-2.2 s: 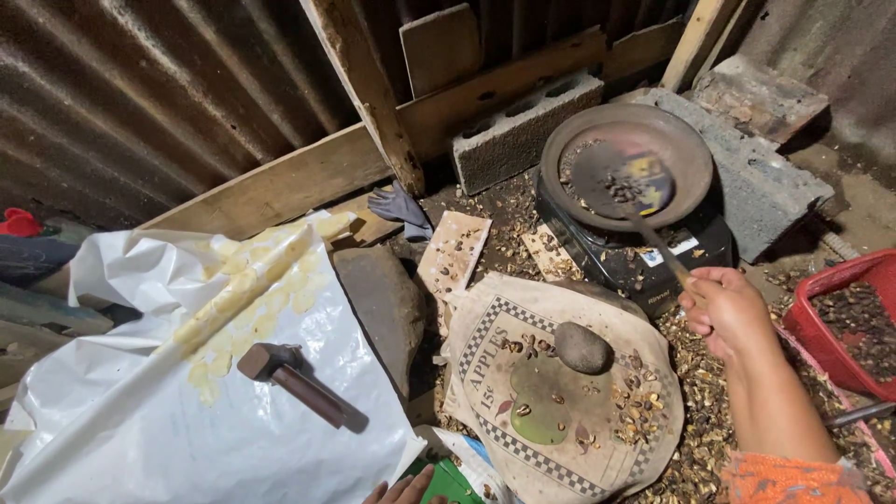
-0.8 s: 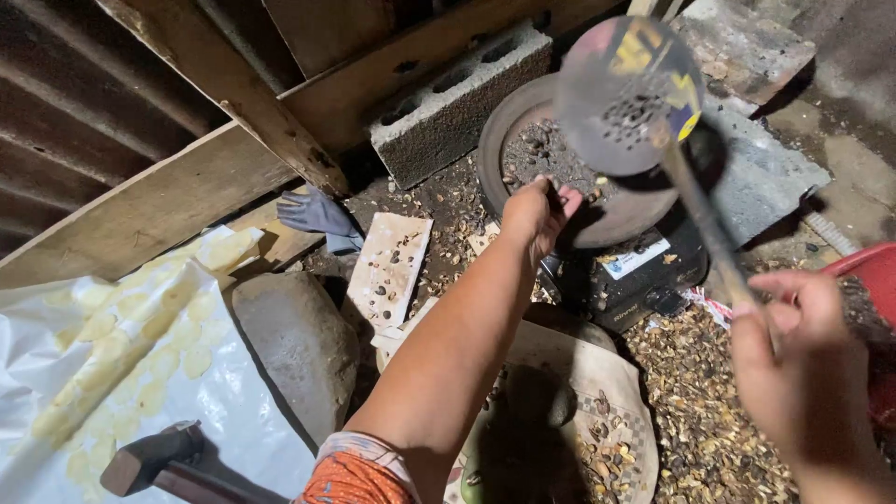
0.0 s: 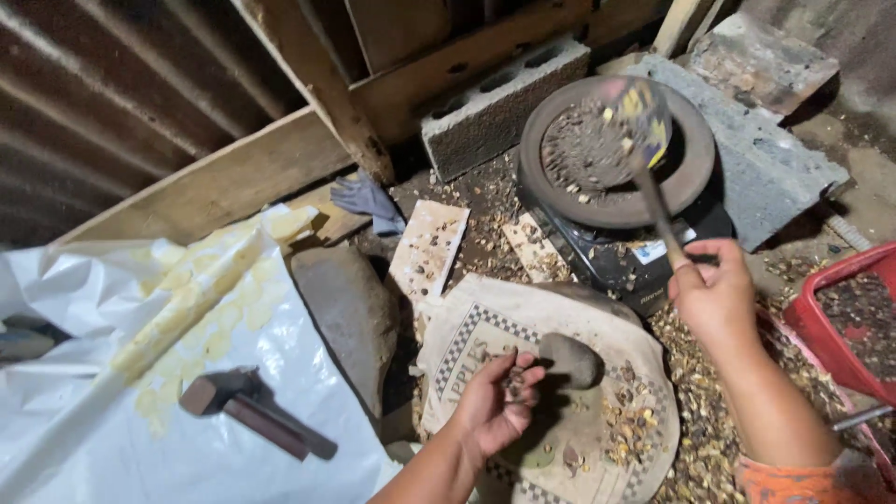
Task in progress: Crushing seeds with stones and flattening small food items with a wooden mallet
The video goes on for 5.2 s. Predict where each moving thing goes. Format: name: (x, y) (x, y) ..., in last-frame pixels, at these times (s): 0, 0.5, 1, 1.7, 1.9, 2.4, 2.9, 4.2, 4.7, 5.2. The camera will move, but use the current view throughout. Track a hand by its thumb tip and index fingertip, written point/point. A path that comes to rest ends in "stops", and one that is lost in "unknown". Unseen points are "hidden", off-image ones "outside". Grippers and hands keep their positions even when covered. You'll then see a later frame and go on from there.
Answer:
perforated metal skimmer with wooden handle: (641, 161) (641, 191) stops
round grey stone: (570, 360) (570, 360) (570, 360) (537, 386) (557, 372) (541, 360) (528, 361) (536, 353) (521, 359) (503, 368)
handful of dark roasted seeds: (514, 386) (491, 372) hidden hidden hidden hidden hidden hidden hidden hidden
left hand: (508, 356)/(525, 359) (437, 395)/(456, 385) (517, 382)/(523, 371) (514, 384)/(512, 365) (507, 377)/(503, 365) (493, 379)/(494, 367) (483, 383)/(481, 366) (483, 375)/(479, 362) (479, 381)/(484, 368) (476, 388)/(472, 375)
right hand: (683, 268)/(692, 250) (694, 253)/(714, 261) (581, 426)/(586, 409) (526, 399)/(521, 368) (542, 380)/(545, 352) (527, 368)/(525, 335) (514, 373)/(514, 342) (526, 365)/(523, 333) (508, 371)/(508, 339) (494, 383)/(485, 351)

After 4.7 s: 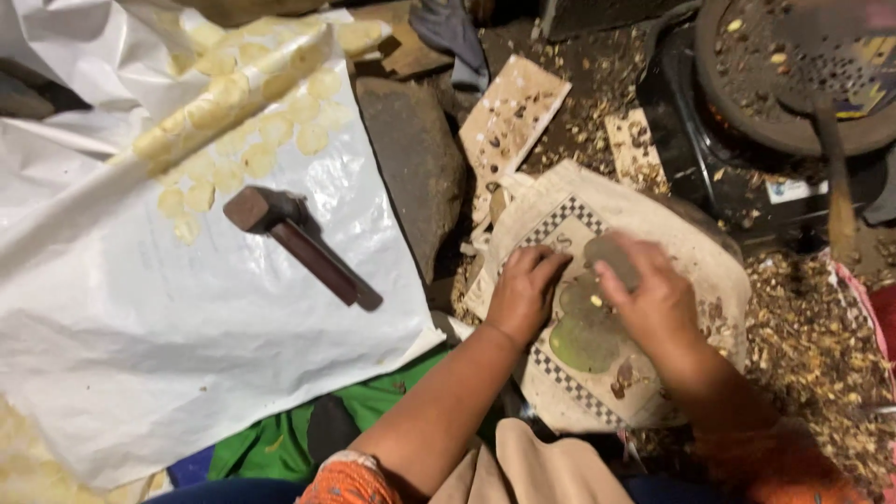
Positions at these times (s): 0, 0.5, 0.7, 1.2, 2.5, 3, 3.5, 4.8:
round grey stone: (612, 262) (588, 265) (607, 256) (574, 260) (653, 278) stops
left hand: (559, 272)/(569, 260) (557, 278)/(556, 264) (552, 259)/(561, 240) (569, 290)/(547, 237) (480, 427)/(489, 414) (482, 436)/(481, 412) (526, 395)/(529, 373) (544, 315)/(547, 316)
right hand: (598, 269)/(612, 236) (579, 278)/(580, 242) (598, 262)/(610, 230) (562, 269)/(562, 233) (575, 291)/(586, 288) (595, 310)/(605, 302) (620, 306)/(629, 303) (621, 322)/(631, 323)

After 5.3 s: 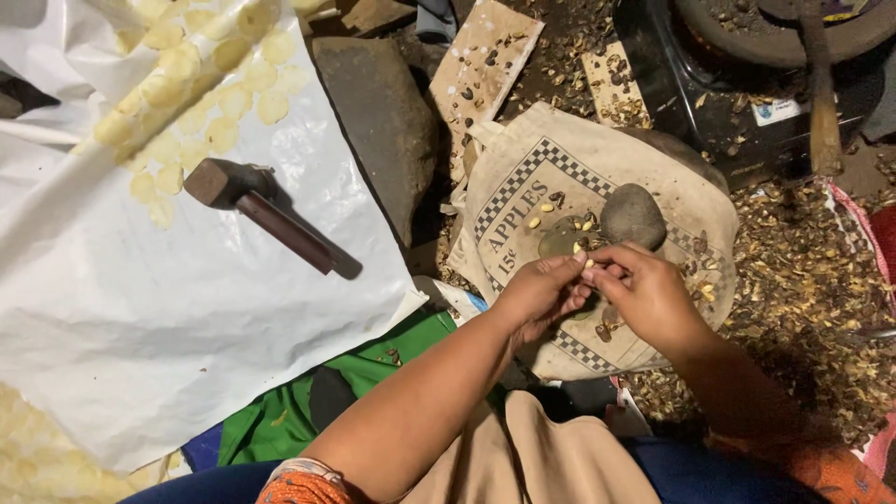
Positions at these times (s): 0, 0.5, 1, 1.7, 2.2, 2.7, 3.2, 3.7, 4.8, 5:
brown mallet: (252, 207) (252, 207) (252, 207) (252, 207) (252, 207) (252, 207) (340, 201) (304, 114) (280, 94) (282, 97)
handful of pale peeled kernels: (563, 235) (563, 235) (549, 210) (535, 234) (537, 235) (105, 145) hidden hidden hidden hidden
left hand: (578, 253)/(587, 266) (532, 231)/(539, 245) (535, 223)/(535, 220) (532, 204)/(542, 215) (524, 213)/(549, 205) (62, 82)/(114, 77) (272, 165)/(273, 145) (265, 143)/(264, 139) (240, 175)/(237, 161) (244, 171)/(237, 155)
right hand: (598, 274)/(590, 259) (643, 160)/(636, 164) (591, 231)/(593, 223) (614, 227)/(615, 218) (559, 238)/(552, 218) (290, 240)/(310, 204) (340, 216)/(362, 201) (294, 131)/(340, 119) (272, 126)/(323, 113) (270, 119)/(317, 100)

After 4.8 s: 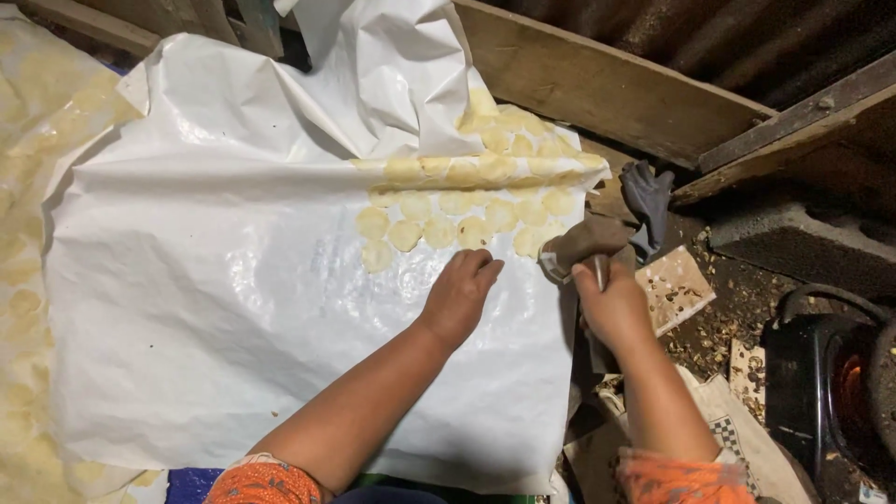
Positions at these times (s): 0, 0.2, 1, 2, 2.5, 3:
brown mallet: (592, 259) (594, 264) (592, 279) (561, 275) (526, 266) (526, 260)
left hand: (495, 279)/(500, 267) (500, 278)/(505, 264) (500, 287)/(506, 275) (484, 272)/(487, 264) (479, 275)/(472, 255) (453, 287)/(464, 274)
right hand: (566, 275)/(593, 282) (571, 270)/(601, 273) (578, 286)/(590, 300) (542, 292)/(572, 293) (527, 282)/(554, 288) (519, 281)/(541, 285)

